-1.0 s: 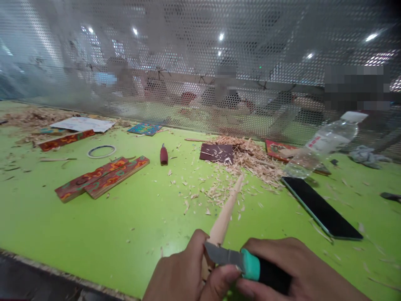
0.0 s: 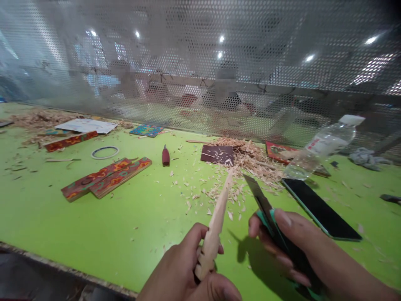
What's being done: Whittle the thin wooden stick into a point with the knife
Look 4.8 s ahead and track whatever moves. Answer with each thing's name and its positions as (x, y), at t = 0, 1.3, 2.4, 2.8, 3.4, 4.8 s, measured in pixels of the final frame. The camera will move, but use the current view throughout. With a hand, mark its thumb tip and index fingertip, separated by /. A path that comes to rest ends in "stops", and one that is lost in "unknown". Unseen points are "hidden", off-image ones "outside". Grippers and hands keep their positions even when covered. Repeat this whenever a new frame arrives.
tapered wooden stick: (216, 224) (249, 242) (220, 228) (224, 227) (220, 225) (226, 234)
utility knife with teal and black handle: (276, 227) (292, 215) (247, 264) (247, 267) (243, 262) (251, 273)
left hand: (242, 294)/(216, 255) (273, 280)/(255, 280) outside/(225, 274) (261, 288)/(228, 274) (249, 273)/(227, 279) (265, 294)/(231, 270)
right hand: (265, 207)/(248, 235) (259, 209)/(254, 221) (246, 275)/(256, 275) (240, 280)/(255, 276) (240, 269)/(242, 267) (240, 289)/(259, 288)

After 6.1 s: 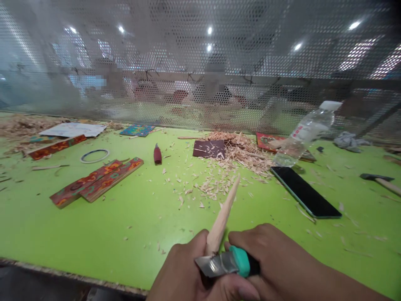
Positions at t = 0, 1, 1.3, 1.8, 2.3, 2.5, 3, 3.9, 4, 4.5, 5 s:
tapered wooden stick: (219, 227) (213, 220) (215, 221) (216, 221) (222, 228) (223, 231) (226, 232) (221, 227) (219, 225) (216, 222) (210, 215)
utility knife with teal and black handle: (241, 262) (237, 252) (240, 257) (240, 254) (248, 258) (249, 259) (251, 267) (249, 261) (248, 258) (245, 253) (239, 243)
left hand: (253, 280)/(224, 268) (240, 261)/(225, 265) (258, 288)/(231, 259) (252, 271)/(231, 261) (251, 262)/(224, 274) (254, 262)/(227, 271) (259, 266)/(227, 272) (258, 286)/(223, 268) (250, 270)/(222, 265) (239, 252)/(224, 269) (235, 247)/(224, 260)
right hand: (235, 275)/(243, 271) (234, 251)/(234, 258) (233, 263)/(243, 266) (236, 262)/(243, 263) (236, 278)/(255, 297) (236, 284)/outside (237, 295)/outside (240, 283)/(260, 287) (241, 276)/(253, 282) (253, 260)/(244, 262) (247, 242)/(238, 249)

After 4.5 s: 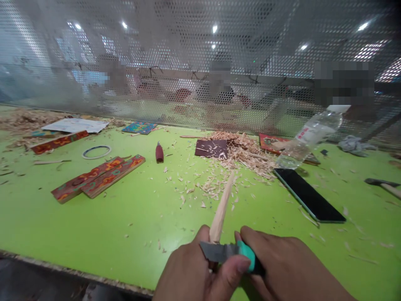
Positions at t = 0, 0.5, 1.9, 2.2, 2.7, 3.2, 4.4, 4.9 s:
tapered wooden stick: (218, 222) (212, 216) (216, 219) (224, 228) (220, 222) (219, 220) (211, 214) (211, 214)
utility knife with teal and black handle: (246, 255) (241, 244) (244, 252) (254, 265) (265, 242) (249, 256) (237, 243) (261, 209)
left hand: (241, 254)/(225, 270) (237, 249)/(225, 261) (251, 270)/(224, 259) (249, 262)/(223, 265) (251, 275)/(230, 258) (255, 269)/(227, 263) (233, 243)/(225, 257) (230, 237)/(218, 236)
right hand: (254, 262)/(246, 264) (249, 244)/(240, 251) (237, 263)/(247, 266) (239, 288)/(265, 298) (247, 273)/(282, 283) (241, 274)/(266, 286) (243, 249)/(235, 246) (234, 208)/(254, 223)

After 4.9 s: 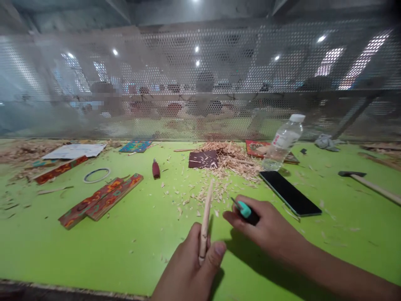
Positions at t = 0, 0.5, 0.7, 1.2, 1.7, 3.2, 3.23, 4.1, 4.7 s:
tapered wooden stick: (206, 221) (205, 168) (209, 174) (203, 189) (203, 190) (204, 192) (204, 192) (202, 184) (201, 192)
utility knife with teal and black handle: (246, 211) (245, 193) (240, 189) (231, 205) (232, 211) (233, 216) (233, 216) (237, 177) (240, 173)
left hand: (222, 239)/(214, 240) (209, 189)/(197, 192) (216, 196)/(205, 197) (219, 205)/(210, 209) (219, 206)/(210, 214) (221, 214)/(212, 219) (221, 214)/(212, 219) (209, 199)/(206, 206) (199, 187)/(202, 207)
right hand: (223, 213)/(242, 224) (235, 190)/(237, 207) (235, 188)/(232, 202) (226, 211)/(225, 208) (228, 220)/(225, 213) (228, 223)/(221, 216) (228, 224)/(222, 218) (225, 179)/(233, 189) (228, 173)/(236, 187)

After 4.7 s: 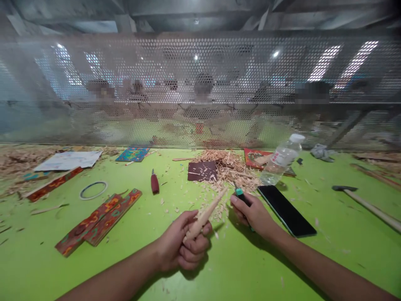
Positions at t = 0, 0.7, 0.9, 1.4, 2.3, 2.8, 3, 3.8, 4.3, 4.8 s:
tapered wooden stick: (203, 218) (203, 212) (206, 215) (209, 241) (213, 205) (213, 207) stops
utility knife with teal and black handle: (241, 195) (237, 201) (234, 205) (235, 214) (230, 220) (232, 228) stops
left hand: (201, 213)/(204, 234) (202, 208)/(207, 224) (212, 226)/(217, 226) (216, 253)/(223, 244) (233, 226)/(223, 237) (231, 230)/(220, 230) (234, 238)/(218, 232) (229, 227)/(215, 234) (231, 227)/(216, 232) (232, 229)/(214, 235)
right hand: (228, 196)/(236, 207) (226, 204)/(233, 216) (224, 210)/(229, 220) (228, 223)/(228, 221) (226, 226)/(235, 234) (230, 233)/(239, 242) (228, 235)/(236, 243) (225, 235)/(236, 241) (223, 235)/(236, 242) (223, 236)/(236, 249)

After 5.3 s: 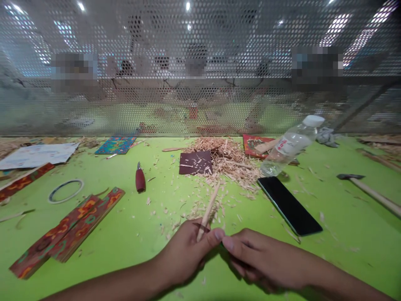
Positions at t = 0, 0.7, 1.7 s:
utility knife with teal and black handle: (224, 237) (232, 230) (226, 233)
left hand: (224, 234)/(209, 253) (222, 233)/(215, 233) (225, 240)/(207, 249)
right hand: (219, 238)/(243, 274) (222, 239)/(245, 249) (218, 241)/(231, 247)

